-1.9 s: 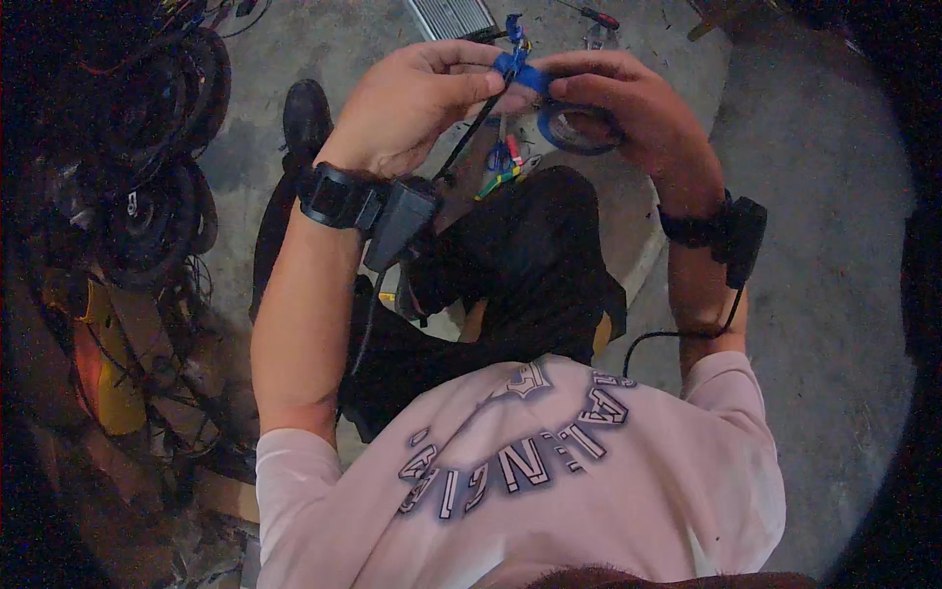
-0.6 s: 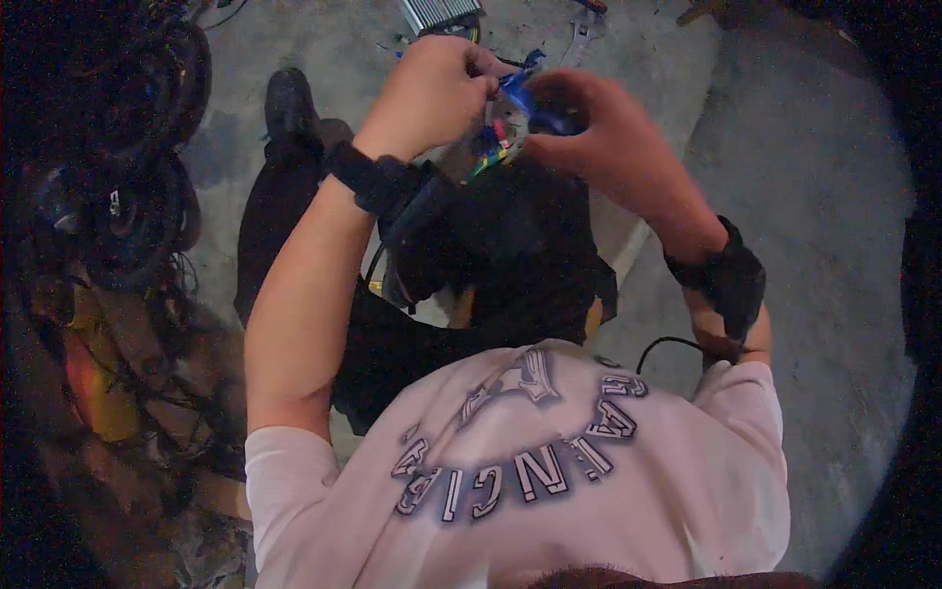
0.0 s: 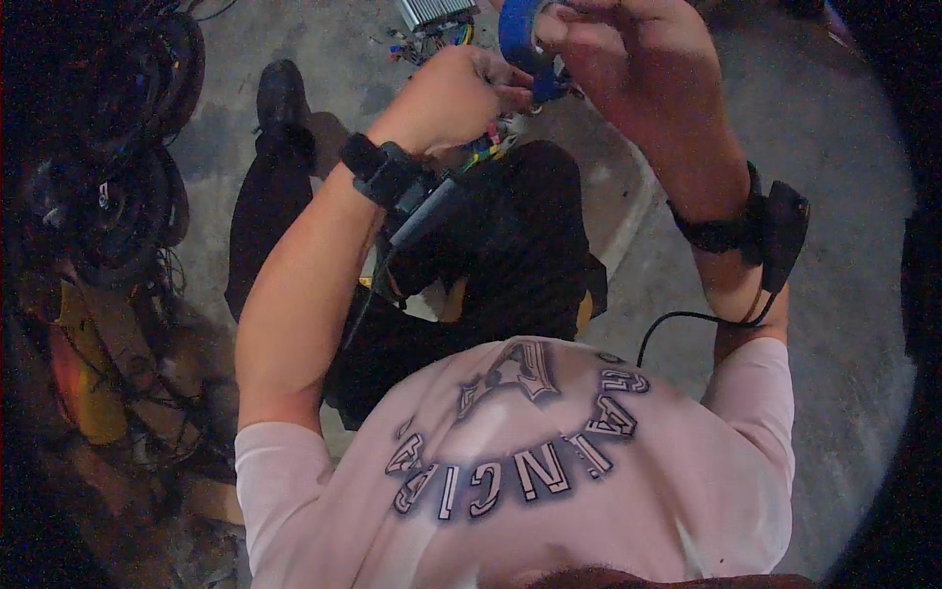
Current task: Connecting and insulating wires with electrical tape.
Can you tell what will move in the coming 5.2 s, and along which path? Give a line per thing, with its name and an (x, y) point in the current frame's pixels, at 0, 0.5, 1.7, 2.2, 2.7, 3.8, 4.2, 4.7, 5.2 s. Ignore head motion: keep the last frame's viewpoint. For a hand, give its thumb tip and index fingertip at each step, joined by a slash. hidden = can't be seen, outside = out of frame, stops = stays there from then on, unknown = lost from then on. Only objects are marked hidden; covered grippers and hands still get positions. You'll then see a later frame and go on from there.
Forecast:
blue electrical tape roll: (527, 32) (529, 10) outside outside (435, 11) (543, 7) outside outside outside
black cable with spliced wires: (539, 91) (552, 90) (521, 19) outside outside (475, 8) (511, 7) outside (512, 11)
left hand: (519, 97)/(521, 95) (553, 114)/(543, 105) (514, 43)/(505, 5) (492, 6)/outside outside (478, 14)/(477, 27) (505, 14)/(510, 36) outside/(505, 12) (507, 18)/(495, 30)
right hand: (549, 29)/outside outside (526, 33)/(486, 9) (513, 19)/(478, 0) (442, 35)/outside (524, 2)/outside outside outside outside

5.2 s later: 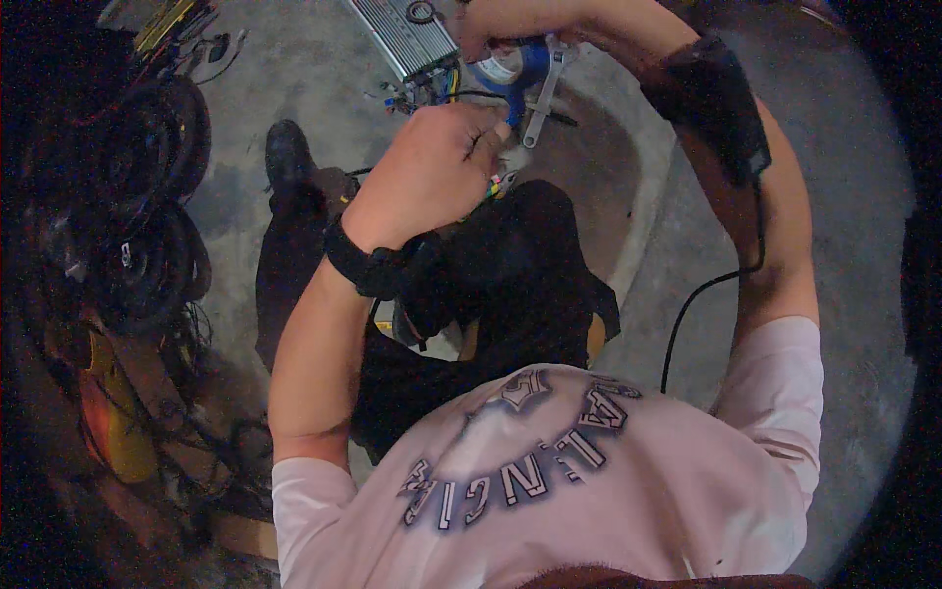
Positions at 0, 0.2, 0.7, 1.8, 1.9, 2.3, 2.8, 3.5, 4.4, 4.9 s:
blue electrical tape roll: (509, 60) (492, 58) (508, 35) (508, 29) (498, 39) (403, 66) (372, 83) (393, 107) (451, 141) (524, 119)
black cable with spliced wires: (511, 115) (502, 115) (517, 97) (505, 81) (487, 84) (392, 107) (381, 105) (362, 96) (407, 111) (459, 148)
left hand: (506, 127)/(495, 132) (504, 140)/(499, 135) (531, 113)/(509, 106) (522, 95)/(500, 89) (508, 96)/(487, 95) (412, 115)/(384, 106) (391, 109)/(364, 87) (381, 93)/(360, 80) (403, 106)/(402, 111) (453, 119)/(471, 136)
right hand: (490, 32)/(499, 26) (486, 42)/(483, 32) (543, 24)/(500, 7) (579, 82)/outside (542, 105)/outside (423, 126)/(400, 37) (402, 130)/(392, 36) (392, 127)/(414, 83) (460, 152)/(459, 107) (513, 122)/(517, 69)

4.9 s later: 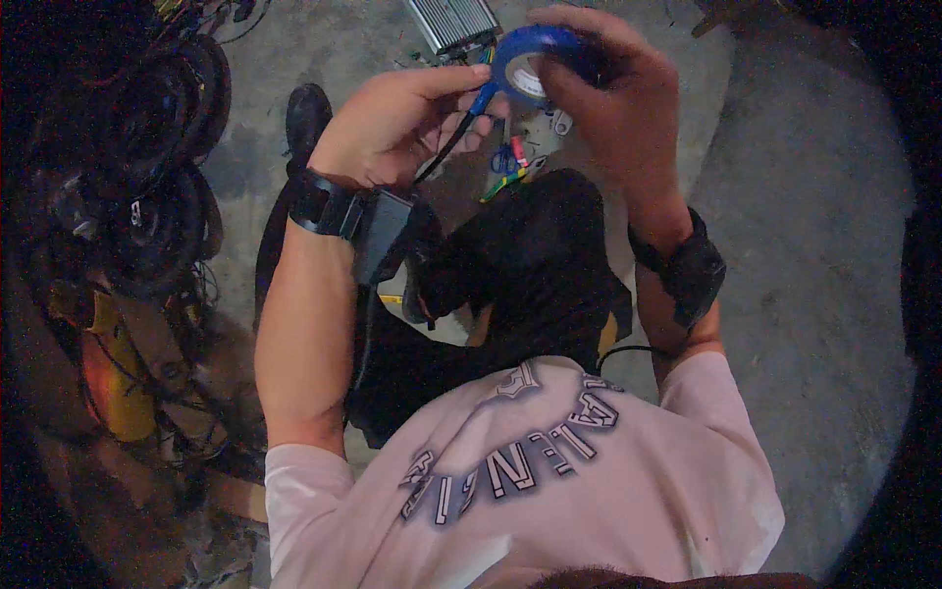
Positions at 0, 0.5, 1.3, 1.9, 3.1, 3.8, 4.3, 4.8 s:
blue electrical tape roll: (548, 65) (578, 81) (611, 117) (561, 31) (431, 22) (432, 67) (460, 71) (505, 97)
black cable with spliced wires: (483, 99) (515, 103) (549, 112) (553, 90) (450, 69) (406, 54) (408, 51) (434, 81)
left hand: (477, 70)/(494, 90) (506, 72)/(528, 85) (540, 105)/(550, 110) (548, 100)/(549, 122) (457, 82)/(442, 65) (422, 57)/(395, 59) (425, 41)/(404, 55) (444, 57)/(449, 70)
right hand: (538, 66)/(540, 21) (588, 96)/(575, 43) (607, 134)/(613, 94) outside (442, 45)/(417, 1) (429, 65)/(421, 46) (438, 79)/(457, 62) (481, 104)/(501, 86)

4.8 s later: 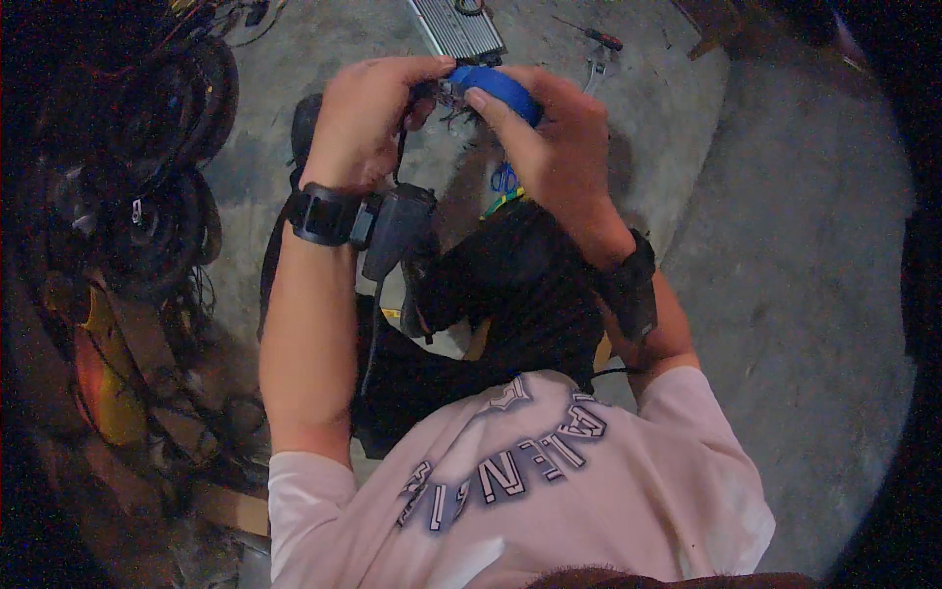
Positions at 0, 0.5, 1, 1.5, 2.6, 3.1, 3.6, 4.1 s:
blue electrical tape roll: (497, 96) (495, 130) (432, 105) (389, 97) (376, 81) (392, 52) (396, 40) (394, 38)
black cable with spliced wires: (430, 82) (459, 101) (414, 80) (360, 90) (346, 98) (365, 72) (363, 58) (362, 62)
blue-handled scissors: (503, 177) (503, 177) (503, 177) (503, 177) (477, 134) (509, 121) (445, 113) (426, 106)
left hand: (440, 59)/(444, 72) (468, 83)/(472, 99) (410, 79)/(413, 93) (355, 92)/(362, 102) (335, 96)/(354, 100) (353, 68)/(370, 69) (349, 54)/(367, 56) (348, 73)/(367, 67)
right hand: (474, 102)/(493, 86) (492, 111)/(491, 109) (450, 107)/(442, 85) (519, 142)/(519, 139) (494, 174)/(501, 155) (547, 146)/(514, 139) (487, 157)/(456, 168) (461, 146)/(427, 145)

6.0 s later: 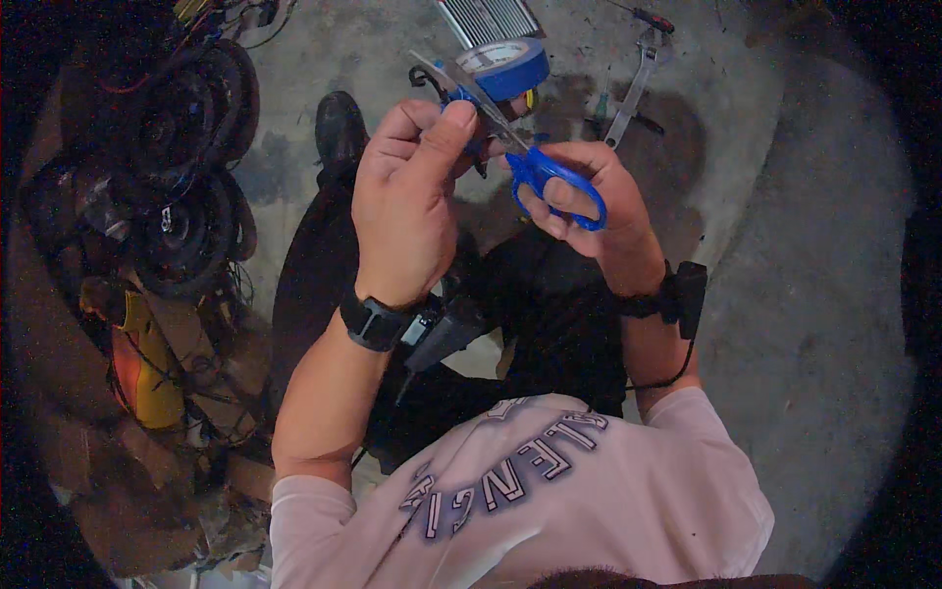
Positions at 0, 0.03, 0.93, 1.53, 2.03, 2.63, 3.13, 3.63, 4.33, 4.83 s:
blue electrical tape roll: (502, 68) (502, 68) (507, 79) (506, 81) (472, 84) (376, 68) (374, 90) (422, 99) (455, 89) (461, 91)
black cable with spliced wires: (456, 103) (457, 103) (462, 114) (463, 122) (425, 118) (322, 101) (314, 125) (379, 136) (402, 120) (413, 112)
blue-handled scissors: (521, 149) (521, 149) (520, 152) (516, 149) (555, 193) (640, 145) (595, 136) (586, 147) stops
left hand: (456, 111)/(463, 123) (458, 110)/(465, 124) (472, 127)/(468, 143) (473, 136)/(467, 146) (416, 136)/(421, 142) (291, 131)/(324, 118) (282, 156)/(319, 140) (358, 150)/(371, 139) (370, 137)/(405, 121) (392, 128)/(422, 112)
right hand: (549, 188)/(511, 171) (548, 190)/(511, 172) (538, 192)/(521, 192) (541, 188)/(519, 178) (580, 241)/(549, 196) (618, 154)/(629, 140) (594, 153)/(602, 143) (592, 217)/(602, 213) (591, 232)/(601, 226) (597, 233)/(607, 225)

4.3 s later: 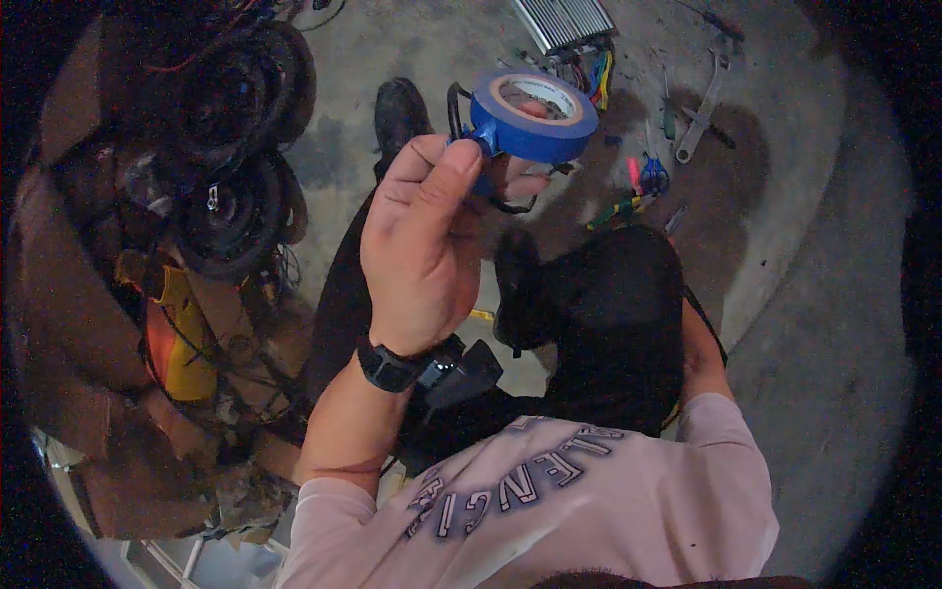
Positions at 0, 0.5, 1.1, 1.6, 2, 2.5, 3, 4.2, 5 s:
blue electrical tape roll: (534, 113) (540, 115) (566, 104) (557, 82) (558, 69) (576, 68) outside outside hidden
black cable with spliced wires: (477, 141) (488, 133) (503, 111) (479, 83) (475, 69) (511, 77) (438, 4) outside (540, 23)
large scissors with orange and yellow handles: hidden hidden (763, 217) (633, 298) (611, 288) (624, 269) (567, 157) (640, 125) (675, 146)
left hand: (442, 156)/(480, 141) (465, 148)/(497, 132) (480, 115)/(515, 113) (479, 116)/(509, 90) (457, 91)/(486, 85) (496, 101)/(518, 95) (438, 17)/(456, 32) outside outside/(567, 12)
right hand: (648, 250)/(658, 245) (653, 252)/(663, 245) (748, 233)/(749, 208) (645, 364)/(596, 290) (644, 358)/(576, 286) (672, 334)/(582, 266) (622, 209)/(557, 236) (684, 185)/(617, 183) (674, 155)/(687, 133)

